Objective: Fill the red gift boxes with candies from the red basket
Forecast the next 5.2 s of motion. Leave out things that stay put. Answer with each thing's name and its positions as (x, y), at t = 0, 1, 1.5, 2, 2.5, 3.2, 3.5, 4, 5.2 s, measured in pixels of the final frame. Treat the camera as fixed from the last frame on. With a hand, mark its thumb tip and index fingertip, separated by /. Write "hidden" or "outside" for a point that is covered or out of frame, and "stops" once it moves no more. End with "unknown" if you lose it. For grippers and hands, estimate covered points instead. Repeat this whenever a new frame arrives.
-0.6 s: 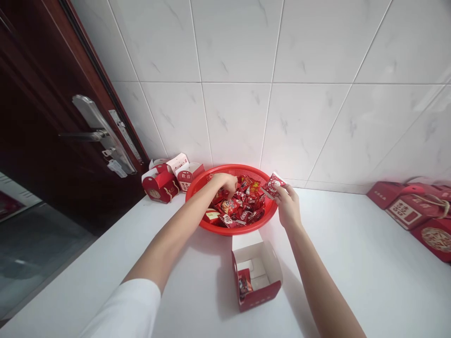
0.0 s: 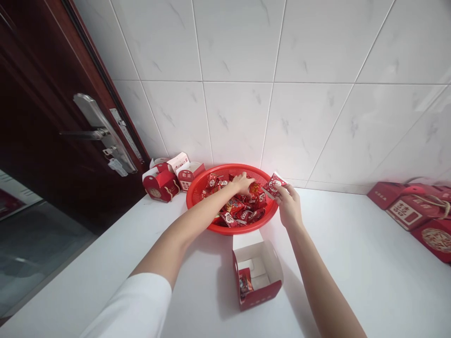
open red gift box: (256, 276) (256, 276) (256, 276) (256, 276) (256, 276) (256, 276) (256, 276) (256, 276) (255, 295)
red and white snack packet: (274, 185) (273, 186) (272, 187) (273, 186) (272, 186) (272, 186) (272, 185) (271, 187) (266, 267)
small shiny red candy: hidden hidden hidden hidden hidden hidden (254, 192) (257, 183) (237, 268)
right hand: (274, 184)/(276, 185) (274, 183)/(276, 187) (272, 183)/(271, 184) (273, 183)/(274, 187) (273, 184)/(273, 187) (273, 184)/(274, 187) (273, 183)/(273, 186) (273, 183)/(274, 187) (275, 278)/(262, 270)

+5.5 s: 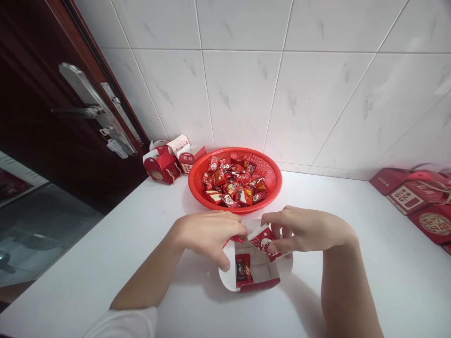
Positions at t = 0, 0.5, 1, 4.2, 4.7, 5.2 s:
open red gift box: (255, 266) (253, 262) (247, 265) (254, 257) (254, 257) (252, 260)
red and white snack packet: (266, 242) (244, 255) hidden (258, 257) stops
small shiny red candy: (237, 238) (232, 236) (223, 224) hidden hidden hidden
left hand: (227, 269)/(237, 250) (227, 265)/(234, 245) (230, 245)/(234, 233) (253, 186)/(261, 183) (255, 178)/(248, 176) (255, 182)/(246, 181)
right hand: (273, 249)/(269, 249) (261, 246)/(256, 247) (245, 269)/(242, 277) unknown

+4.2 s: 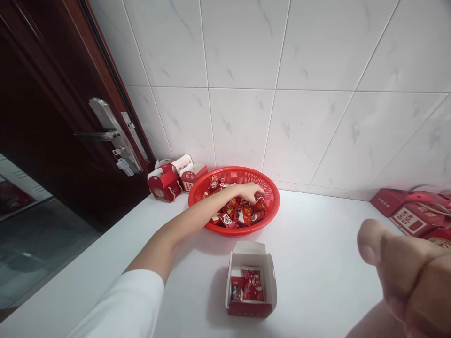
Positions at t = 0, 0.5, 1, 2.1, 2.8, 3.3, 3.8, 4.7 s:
open red gift box: (251, 284) (251, 284) (248, 287) (247, 274) stops
red packet with gold lettering: (259, 195) (254, 192) (252, 197) (249, 242) (250, 272) (257, 280) (250, 260) (250, 260)
left hand: (252, 205)/(260, 202) (254, 197)/(248, 195) (253, 202)/(245, 200) (250, 236)/(257, 229) (240, 252)/(242, 269) (231, 290)/(232, 291) (251, 240)/(251, 253) unknown

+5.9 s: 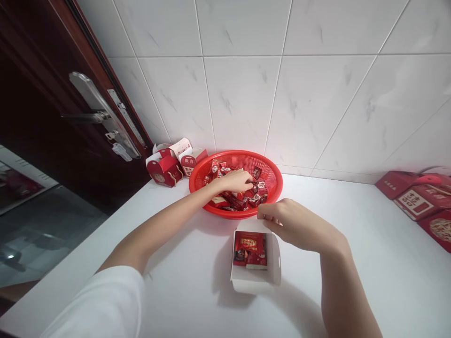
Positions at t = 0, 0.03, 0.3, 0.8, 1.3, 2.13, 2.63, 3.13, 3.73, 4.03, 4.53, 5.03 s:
open red gift box: (254, 259) (254, 259) (250, 254) (251, 254) (252, 252) (253, 249) stops
small dark wrapped candy: (249, 183) (249, 183) (246, 185) (249, 245) (250, 257) hidden hidden hidden hidden hidden hidden hidden
dark red candy with white emblem: hidden hidden hidden hidden hidden (247, 184) (256, 183) (262, 184) (262, 185) stops
left hand: (250, 186)/(246, 190) (250, 185)/(246, 190) (247, 187)/(248, 190) (245, 251)/(244, 243) (225, 193)/(227, 196) (244, 188)/(236, 191) (247, 184)/(253, 181) (238, 208)/(248, 207) (237, 209)/(236, 207) (235, 199)/(242, 200) (231, 208)/(239, 206) (241, 196)/(233, 196)
right hand: (272, 218)/(275, 227) (271, 218)/(276, 227) (271, 219)/(273, 230) (270, 220)/(272, 231) (275, 223)/(269, 229) (262, 197)/(260, 198) (261, 188)/(261, 184) (272, 187)/(266, 186) (275, 190)/(266, 192) (272, 192)/(262, 194) stops

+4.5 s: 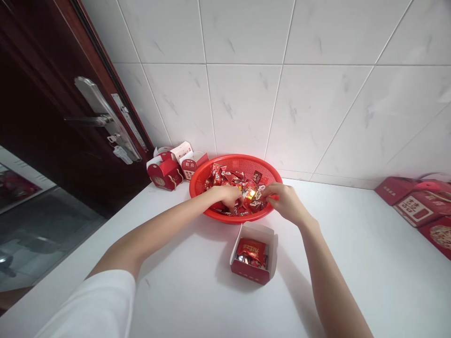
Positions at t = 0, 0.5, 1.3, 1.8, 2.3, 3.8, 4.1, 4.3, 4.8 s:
dark red candy with white emblem: (261, 192) (261, 192) (260, 193) (256, 243) (254, 240) (252, 248) stops
left hand: (231, 213)/(239, 211) (241, 201)/(233, 201) (240, 202)/(242, 200) (241, 205)/(240, 204) (234, 203)/(241, 199) unknown
right hand: (273, 198)/(261, 201) (273, 198)/(262, 201) (271, 198)/(262, 200) (270, 241)/(262, 257) (275, 255)/(272, 265) (278, 263)/(276, 268) (273, 262)/(256, 256) (273, 260)/(264, 259) (274, 259)/(261, 258)

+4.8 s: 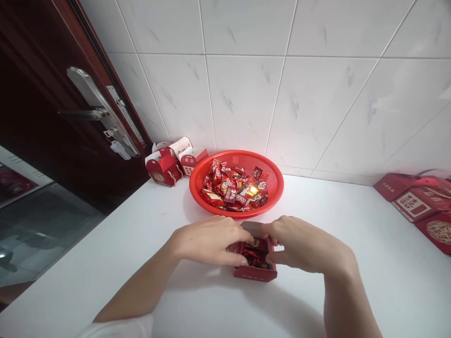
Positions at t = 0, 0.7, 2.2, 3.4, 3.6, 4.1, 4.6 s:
left hand: (248, 264)/(250, 259) (218, 204)/(217, 198) (229, 191)/(225, 198) (224, 213)/(229, 209) (228, 204)/(230, 206) (235, 194)/(239, 194) unknown
right hand: (275, 254)/(262, 253) (273, 256)/(264, 255) (273, 254)/(274, 254) (273, 254)/(276, 255) (273, 254)/(277, 254) (272, 251)/(278, 252) (269, 244)/(270, 243)

